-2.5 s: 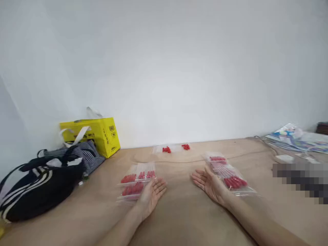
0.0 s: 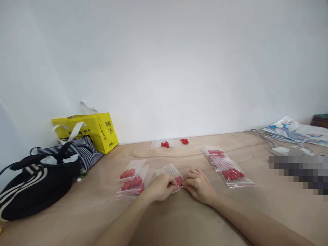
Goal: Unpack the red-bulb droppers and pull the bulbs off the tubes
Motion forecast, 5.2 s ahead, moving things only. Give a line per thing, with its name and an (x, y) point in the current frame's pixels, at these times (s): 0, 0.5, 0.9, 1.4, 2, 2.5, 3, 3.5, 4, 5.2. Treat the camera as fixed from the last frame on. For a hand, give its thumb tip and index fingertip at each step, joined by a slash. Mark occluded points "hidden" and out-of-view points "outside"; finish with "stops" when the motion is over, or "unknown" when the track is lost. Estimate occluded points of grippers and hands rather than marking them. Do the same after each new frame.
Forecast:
clear zip bag: (170, 176) (169, 176) (170, 176) (171, 175) (173, 175) (176, 182) (174, 184) (173, 185) (175, 186) (170, 179)
bunch of red-bulb droppers: hidden hidden hidden hidden hidden (180, 187) (177, 187) (177, 186) (182, 183) (203, 172)
pair of red-bulb droppers: hidden hidden hidden hidden hidden (178, 177) (177, 179) (176, 180) (178, 179) (167, 173)
left hand: (175, 188)/(175, 196) (178, 192)/(177, 193) (180, 190)/(175, 191) (176, 186)/(176, 189) (175, 180)/(174, 183) (176, 185)/(178, 180) (172, 189)/(174, 178) (171, 189)/(175, 180) (173, 189)/(174, 178) (159, 184)/(162, 177)
right hand: (182, 185)/(183, 189) (182, 187)/(178, 191) (181, 187)/(180, 190) (181, 186)/(180, 193) (180, 191)/(181, 190) (188, 180)/(185, 181) (185, 188)/(179, 186) (179, 192)/(179, 188) (187, 186)/(181, 184) (202, 174)/(200, 174)

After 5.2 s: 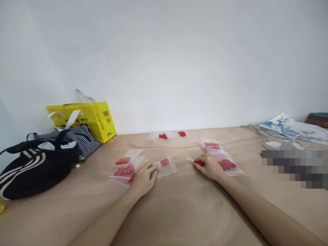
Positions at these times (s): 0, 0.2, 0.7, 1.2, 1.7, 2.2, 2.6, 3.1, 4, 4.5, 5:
clear zip bag: (165, 167) (168, 169) (168, 170) (171, 173) (173, 175) (172, 176) (172, 175) (170, 171) (170, 170) (166, 169) (126, 155)
bunch of red-bulb droppers: (196, 161) (196, 159) (190, 162) (191, 158) stops
pair of red-bulb droppers: (162, 163) (166, 164) (167, 165) (171, 167) (172, 170) (175, 175) (180, 174) (201, 149) (196, 157) hidden hidden
left hand: (155, 172)/(158, 166) (158, 173)/(162, 166) (159, 173)/(162, 166) (162, 176)/(163, 165) (164, 178)/(167, 171) (164, 178)/(167, 171) (164, 178)/(167, 171) (161, 176)/(164, 168) (161, 175)/(162, 169) (157, 167)/(159, 168) (119, 157)/(118, 155)
right hand: (196, 164)/(194, 164) (196, 160)/(195, 161) (189, 164)/(191, 164) (184, 169)/(182, 169) (179, 174)/(179, 168) (178, 179)/(180, 175) (184, 177)/(183, 175) (203, 151)/(204, 150) (191, 164)/(188, 164) (188, 167)/(186, 166) (187, 167)/(185, 166)

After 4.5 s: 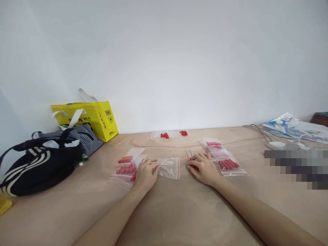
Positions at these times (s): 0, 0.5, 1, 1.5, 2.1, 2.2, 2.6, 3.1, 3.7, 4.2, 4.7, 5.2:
clear zip bag: (168, 168) (128, 154) stops
clear zip bag: (129, 167) (129, 167) (132, 168) (156, 161) (160, 165) (162, 165) (165, 165) (164, 166) (164, 166) (163, 165) (163, 167) (167, 172)
left hand: (159, 166)/(161, 167) (121, 155)/(120, 154) (125, 174)/(128, 177) (164, 159)/(161, 166) (171, 166)/(170, 169) (175, 165)/(172, 167) (179, 165)/(174, 169) (177, 169)/(175, 165) (173, 175)/(173, 175) (173, 172)/(174, 176) (167, 168)/(171, 172) (163, 180)/(167, 172)
right hand: (190, 166)/(188, 166) (189, 167)/(187, 165) (190, 168)/(187, 166) (191, 166)/(189, 165) (192, 165)/(185, 163) (193, 166)/(183, 162) (184, 170)/(175, 164) (177, 170)/(174, 170) (178, 171)/(178, 174) (177, 170)/(177, 174) (176, 174)/(178, 180) (179, 173)/(175, 172)

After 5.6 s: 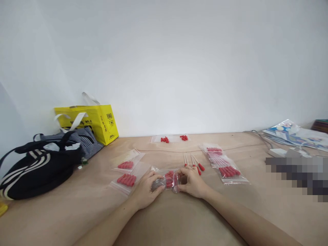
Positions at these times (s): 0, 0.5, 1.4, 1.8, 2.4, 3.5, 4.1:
bunch of red-bulb droppers: (170, 176) (169, 177) (173, 181) (176, 181) (190, 172) (196, 165) (196, 166)
bunch of red-bulb droppers: (169, 184) (168, 185) (168, 184) (170, 177) (171, 175) (170, 175) (172, 177)
right hand: (175, 189)/(175, 181) (174, 190)/(175, 186) (175, 188)/(177, 186) (178, 185)/(177, 180) (190, 173)/(188, 172) (191, 167)/(194, 167) (182, 180)/(180, 179)

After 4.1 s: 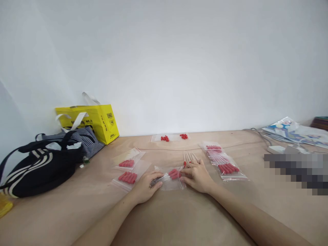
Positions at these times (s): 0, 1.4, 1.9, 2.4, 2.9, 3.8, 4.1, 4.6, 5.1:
clear zip bag: (169, 178) (169, 178) (166, 178) (158, 172) (112, 164) (102, 177) stops
clear zip bag with red-bulb droppers: (129, 162) (129, 162) (129, 162) (129, 162) (129, 162) (130, 162) (153, 165) (171, 169) (171, 168)
bunch of red-bulb droppers: (172, 175) (186, 169) (206, 156) (201, 162) stops
left hand: (161, 183)/(166, 177) (161, 184)/(166, 177) (158, 182)/(156, 170) (149, 169)/(150, 162) (101, 166)/(100, 161) (135, 161)/(137, 162) (157, 160)/(156, 165) (169, 179)/(172, 169) (171, 178)/(173, 178)
right hand: (181, 178)/(180, 177) (189, 172)/(186, 170) (203, 155)/(204, 157) (197, 162)/(198, 162) (199, 162)/(198, 164) (198, 163)/(197, 164) (198, 162)/(198, 165) (190, 171)/(190, 171) (181, 177)/(179, 178)

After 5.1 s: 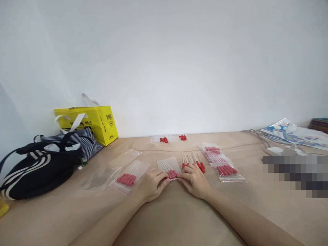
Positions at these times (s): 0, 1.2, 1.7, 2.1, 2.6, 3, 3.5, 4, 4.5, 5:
clear zip bag with red-bulb droppers: (169, 169) (170, 170) (170, 170) (171, 170) (170, 170) (171, 173) (170, 179) (172, 182) (173, 185) (173, 186)
left hand: (169, 180)/(171, 180) (171, 178)/(172, 183) (173, 178)/(173, 183) (172, 179)/(172, 184) (172, 179)/(174, 184) (168, 174)/(172, 169) (172, 188)/(174, 188) (172, 188)/(175, 173) (172, 190)/(173, 175) (172, 191)/(174, 176)
right hand: (180, 179)/(178, 180) (182, 178)/(182, 181) (179, 180)/(177, 181) (179, 180)/(177, 184) (175, 180)/(175, 185) (175, 186)/(175, 190) (184, 178)/(180, 176) (187, 189)/(179, 177) (186, 190)/(182, 180) (186, 184)/(181, 185)

